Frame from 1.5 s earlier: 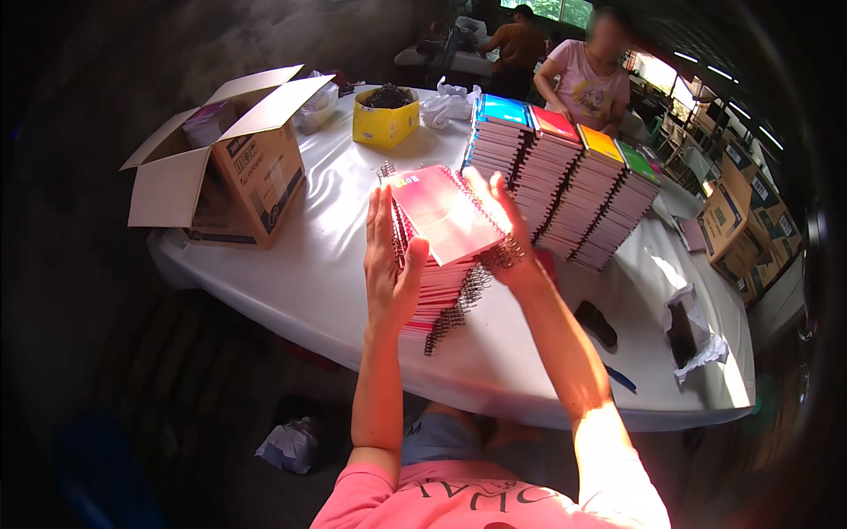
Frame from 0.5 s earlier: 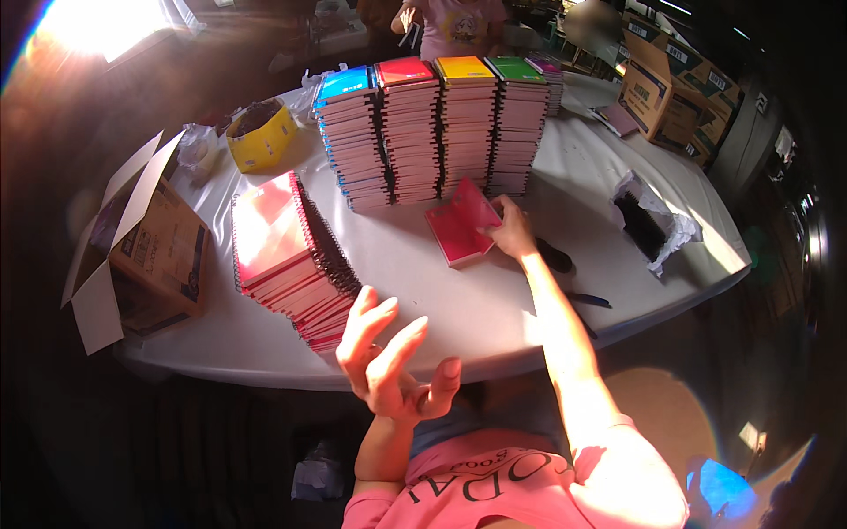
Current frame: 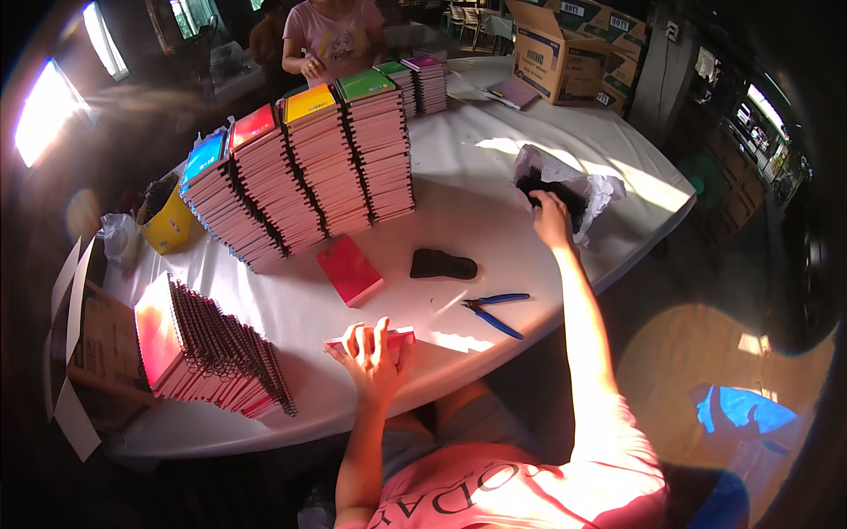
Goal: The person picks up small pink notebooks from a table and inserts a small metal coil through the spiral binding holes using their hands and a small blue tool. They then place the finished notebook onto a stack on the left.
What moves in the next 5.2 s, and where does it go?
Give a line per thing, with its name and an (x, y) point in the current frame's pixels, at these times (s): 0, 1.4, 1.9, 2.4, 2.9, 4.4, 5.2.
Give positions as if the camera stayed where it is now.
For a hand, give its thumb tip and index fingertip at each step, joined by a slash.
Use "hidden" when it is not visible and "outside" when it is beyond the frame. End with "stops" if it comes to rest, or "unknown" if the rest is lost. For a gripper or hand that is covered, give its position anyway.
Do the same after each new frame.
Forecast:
pink notebook: (371, 343) (372, 345) (373, 355) (375, 351) (372, 349) (381, 350) (389, 351)
black rubber pad: (443, 264) (443, 264) (443, 264) (443, 264) (443, 264) (425, 313) (377, 328)
black metal spiral coil: hidden hidden (419, 330) (418, 342) (427, 342) (421, 339) (408, 345)
left hand: (408, 339)/(385, 321) (412, 338)/(384, 331) (410, 346)/(386, 341) (413, 347)/(376, 338) (408, 347)/(379, 340) (399, 349)/(361, 342) (407, 356)/(347, 332)
right hand: (538, 208)/(532, 190) (523, 202)/(509, 181) (432, 324)/(416, 322) (422, 340)/(414, 329) (414, 353)/(413, 323) (429, 320)/(411, 310) (401, 327)/(379, 323)

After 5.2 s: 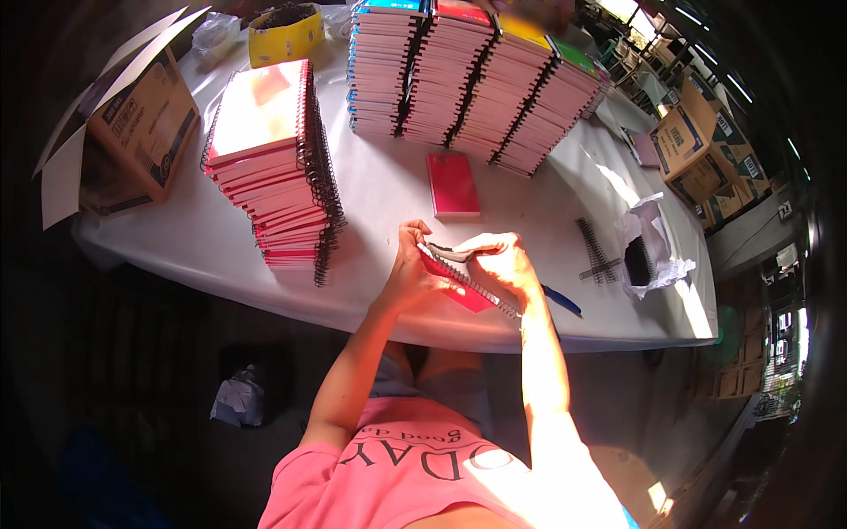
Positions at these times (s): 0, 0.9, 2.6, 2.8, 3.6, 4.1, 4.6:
pink notebook: (454, 280) (455, 262) (248, 111) stops
pink notebook: (453, 184) (453, 184) (453, 184) (453, 184) (440, 267) (437, 268) (431, 274)
black rubber pad: (454, 253) (489, 235) stops
blue-handled cutting pliers: (559, 300) (508, 304) (556, 297) stops
black metal spiral coil: (476, 286) (470, 257) (205, 124) stops
left hand: (465, 295)/(422, 238) (455, 269)/(425, 228) (220, 170)/(188, 144) (211, 188)/(168, 168) (455, 277)/(458, 249) (471, 280)/(453, 266) (470, 287)/(451, 270)
right hand: (475, 266)/(460, 249) (495, 314)/(506, 284) (296, 93)/(315, 55) (433, 143)/(459, 125) (464, 300)/(465, 256) (580, 249)/(581, 242) (544, 267)/(533, 243)

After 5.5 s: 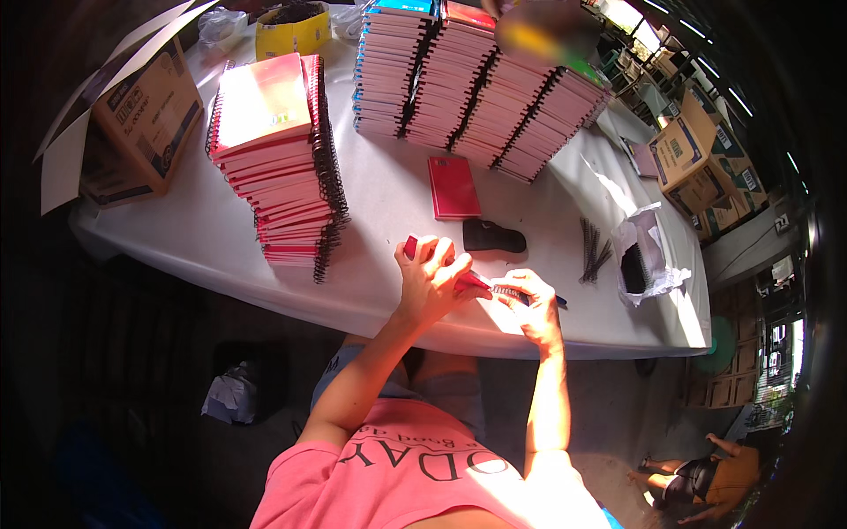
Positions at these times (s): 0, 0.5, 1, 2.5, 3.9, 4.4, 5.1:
pink notebook: (450, 270) (453, 269) (454, 287) (460, 288) (466, 263) (466, 244) (478, 37)
black rubber pad: (494, 238) (494, 238) (535, 277) (465, 258) (477, 244) stops
blue-handled cutting pliers: (559, 302) (559, 302) (559, 302) (559, 302) (472, 314) (546, 303) (551, 305)
black metal spiral coil: (510, 292) (505, 292) (507, 316) (473, 292) (476, 257) (475, 222) (530, 50)
left hand: (484, 295)/(468, 263) (480, 291)/(460, 265) (477, 305)/(456, 274) (466, 299)/(429, 242) (453, 282)/(417, 239) (432, 250)/(407, 223) (235, 189)/(194, 156)
right hand: (498, 298)/(497, 279) (501, 281)/(493, 271) (517, 292)/(511, 273) (476, 281)/(466, 258) (468, 323)/(463, 304) (529, 302)/(546, 288) outside

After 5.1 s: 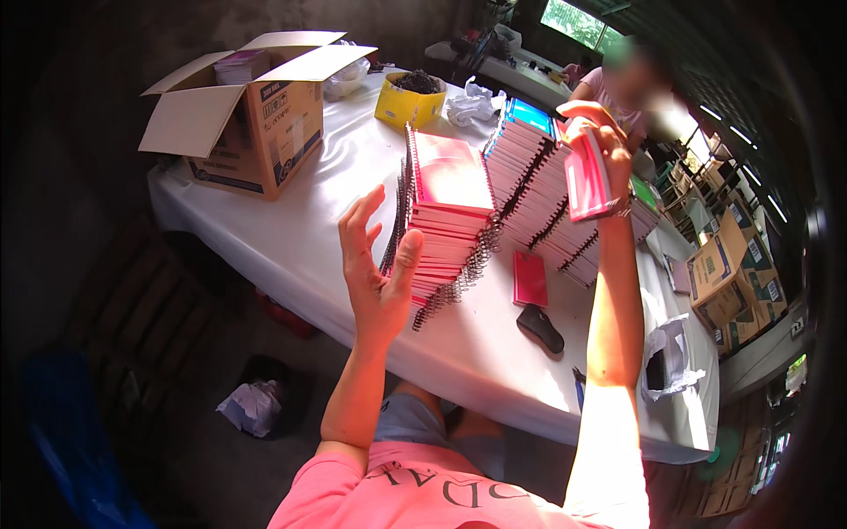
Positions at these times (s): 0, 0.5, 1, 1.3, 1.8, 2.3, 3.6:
pink notebook: (589, 175) (441, 171) stops
pink notebook: (531, 279) (531, 279) (514, 275) (529, 272) (528, 356) (517, 347) (513, 353)
black metal spiral coil: (614, 185) (549, 179) (472, 177) stops
left hand: (418, 233)/(377, 192) (439, 216)/(405, 170) (509, 339)/(493, 310) (539, 361)/(548, 340) (532, 371)/(527, 343) (530, 356)/(516, 334) (534, 376)/(523, 350)
right hand: (583, 127)/(564, 101) (522, 136)/(507, 98) (523, 289)/(544, 285) (543, 294)/(559, 265) (608, 342)/(634, 333) (628, 341)/(633, 328) (545, 377)/(541, 365)

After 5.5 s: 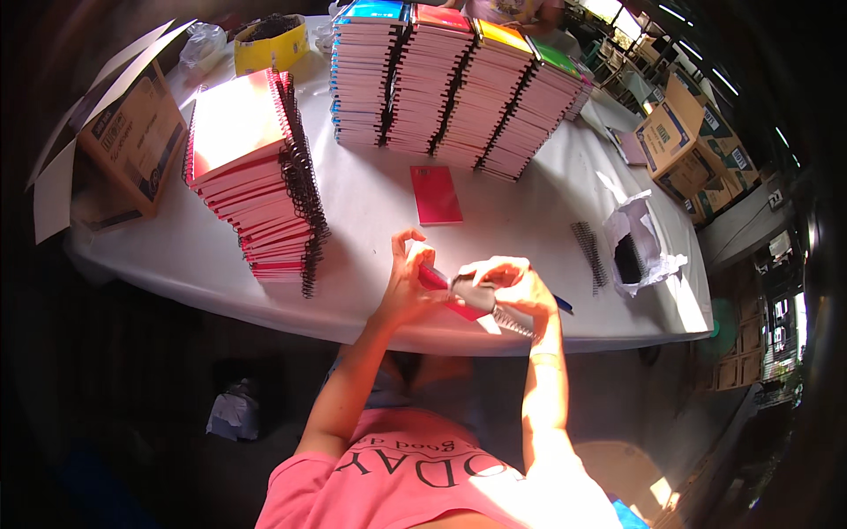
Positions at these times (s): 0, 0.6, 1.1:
black rubber pad: (476, 294) (528, 232) (509, 284)
black metal spiral coil: (510, 321) (489, 285) (467, 280)
left hand: (462, 300)/(436, 256) (464, 292)/(450, 274) (463, 292)/(448, 276)
right hand: (498, 294)/(483, 278) (518, 275)/(540, 241) (486, 321)/(516, 298)

